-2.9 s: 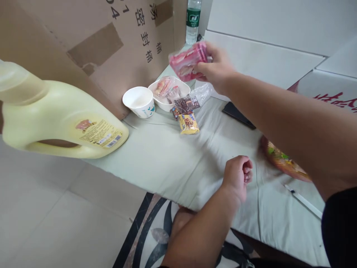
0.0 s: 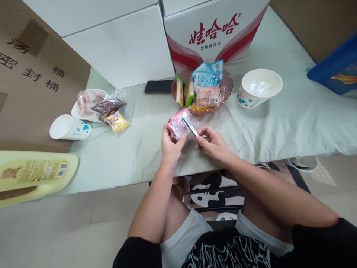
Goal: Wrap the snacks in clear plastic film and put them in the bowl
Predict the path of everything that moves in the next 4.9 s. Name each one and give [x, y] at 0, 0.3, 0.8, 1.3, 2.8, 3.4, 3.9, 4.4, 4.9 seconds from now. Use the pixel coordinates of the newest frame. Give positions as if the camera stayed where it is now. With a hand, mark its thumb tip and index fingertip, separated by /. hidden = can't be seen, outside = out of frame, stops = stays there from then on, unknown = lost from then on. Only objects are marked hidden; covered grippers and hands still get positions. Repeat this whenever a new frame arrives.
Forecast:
pink snack packets: [181, 124] [149, 123] [195, 132] [194, 142] [208, 133] [222, 124] [186, 69] [185, 96] [181, 87]
white-handled craft knife: [194, 131] [193, 144] [225, 124] [231, 124] stops
clear plastic film: [184, 124] [151, 124] [199, 132] [187, 140] [192, 142] [192, 145] [192, 146] [185, 141] [190, 144]
left hand: [189, 132]/[176, 124] [157, 126]/[146, 118] [197, 134]/[182, 126] [177, 134]/[168, 124] [180, 141]/[179, 142] [163, 132]/[162, 133] [171, 132]/[172, 135] [172, 134]/[174, 137] [178, 136]/[178, 138]
right hand: [193, 138]/[196, 136] [193, 146]/[196, 145] [223, 126]/[220, 123] [213, 140]/[205, 139] [210, 144]/[205, 124] [227, 134]/[224, 123] [189, 59]/[194, 65] [169, 77]/[178, 73] [207, 151]/[201, 149]

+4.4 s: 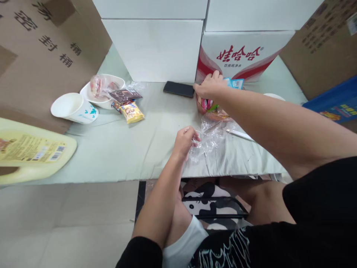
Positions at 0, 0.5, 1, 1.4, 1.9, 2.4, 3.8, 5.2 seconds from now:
pink snack packets: [204, 101] [205, 92] stops
clear plastic film: [209, 140] [208, 145] [221, 153] [223, 151] [218, 144] [229, 146] [222, 143] [212, 167]
left hand: [197, 132]/[196, 136] [200, 135]/[199, 137] [195, 134]/[192, 136] [217, 151]/[215, 143] [203, 134]/[192, 137] [201, 150]/[192, 148] [203, 139]/[193, 138] [213, 146]/[213, 137]
right hand: [194, 82]/[202, 80] [224, 154]/[217, 151] [240, 181]/[235, 169] [234, 166]/[235, 173] [236, 173]/[229, 158] [264, 137]/[265, 141] [256, 129]/[251, 134] [221, 164]/[213, 154]

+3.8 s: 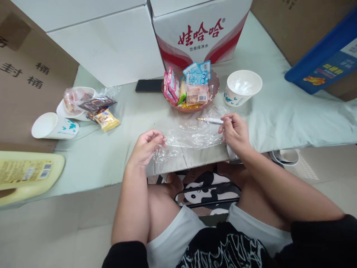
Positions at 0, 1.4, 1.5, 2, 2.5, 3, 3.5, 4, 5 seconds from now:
clear plastic film: [190, 137] [184, 163] [179, 160] [190, 140] [194, 145] [187, 140] [188, 156] [190, 135] [194, 133]
left hand: [166, 137]/[161, 137] [181, 142]/[181, 132] [178, 145]/[176, 129] [185, 132]/[186, 131] [174, 131]/[176, 135] [178, 136]/[169, 129] [182, 145]/[171, 124] [181, 134]/[180, 132] [181, 136]/[183, 130]
right hand: [221, 116]/[221, 121] [193, 158]/[188, 148] [193, 158]/[194, 158] [196, 133]/[197, 129] [205, 131]/[207, 134] [214, 115]/[205, 110] [196, 150]/[195, 145] [206, 123]/[208, 118] [206, 117]/[198, 122]

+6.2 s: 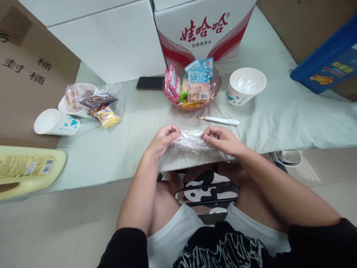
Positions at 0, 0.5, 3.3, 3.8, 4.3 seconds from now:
yellow snack packets: [108, 118] [108, 118] [108, 118] [114, 121] [204, 120]
clear plastic film: [108, 118] [108, 118] [108, 118] [114, 122] [204, 119]
left hand: [181, 133]/[177, 134] [184, 132]/[176, 119] unknown
right hand: [203, 137]/[205, 139] [198, 150]/[199, 149] [113, 133]/[102, 125] [115, 135]/[107, 127] [205, 123]/[203, 116]

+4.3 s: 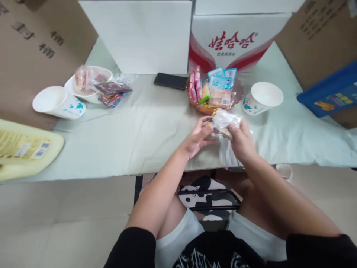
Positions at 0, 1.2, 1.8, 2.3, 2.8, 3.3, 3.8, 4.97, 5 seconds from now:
yellow snack packets: [224, 123] [201, 130] [201, 124] [185, 115] [209, 133] [208, 136] [213, 136] [211, 140] [213, 142]
white-handled craft knife: hidden [222, 128] [218, 132] [225, 129] [231, 124] [235, 125] stops
clear plastic film: [225, 122] [203, 131] [203, 125] [186, 115] [210, 131] [203, 133] [205, 135] [205, 142] [204, 142]
left hand: [216, 126]/[212, 120] [206, 136]/[204, 115] [210, 133]/[199, 111] [190, 119]/[178, 104] [216, 143]/[213, 124] [195, 123]/[189, 120] [190, 130]/[192, 125] [208, 129]/[202, 133] [208, 128]/[201, 132]
right hand: [228, 126]/[224, 119] [233, 133]/[225, 135] [227, 135]/[219, 134] [232, 131]/[224, 131] [236, 131]/[228, 122] [224, 144]/[227, 144] [235, 138]/[228, 132] [221, 149]/[216, 130] [221, 149]/[215, 130]

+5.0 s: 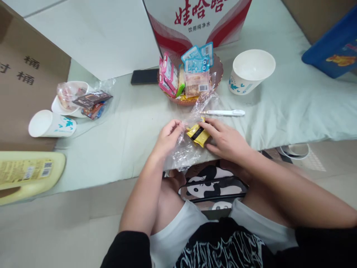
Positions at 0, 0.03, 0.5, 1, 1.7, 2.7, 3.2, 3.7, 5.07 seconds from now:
yellow snack packets: [198, 134] [201, 135] [214, 134] [246, 90] [206, 60] stops
clear plastic film: [190, 138] [187, 138] [186, 144] [184, 124] [182, 142] [194, 145] [203, 164] [203, 139] [200, 122]
left hand: [186, 125]/[182, 129] [185, 124]/[181, 129] [180, 121]/[181, 126] [166, 120]/[166, 122] [172, 125]/[171, 127] [170, 125]/[166, 128] [182, 134]/[178, 137] [176, 143]/[174, 121] [159, 122]/[157, 126]
right hand: [207, 142]/[198, 123] [207, 142]/[197, 123] [203, 148]/[199, 124] [223, 90]/[227, 85] [200, 128]/[190, 107] [220, 136]/[225, 130] [208, 145]/[206, 133] [224, 117]/[231, 117] unknown

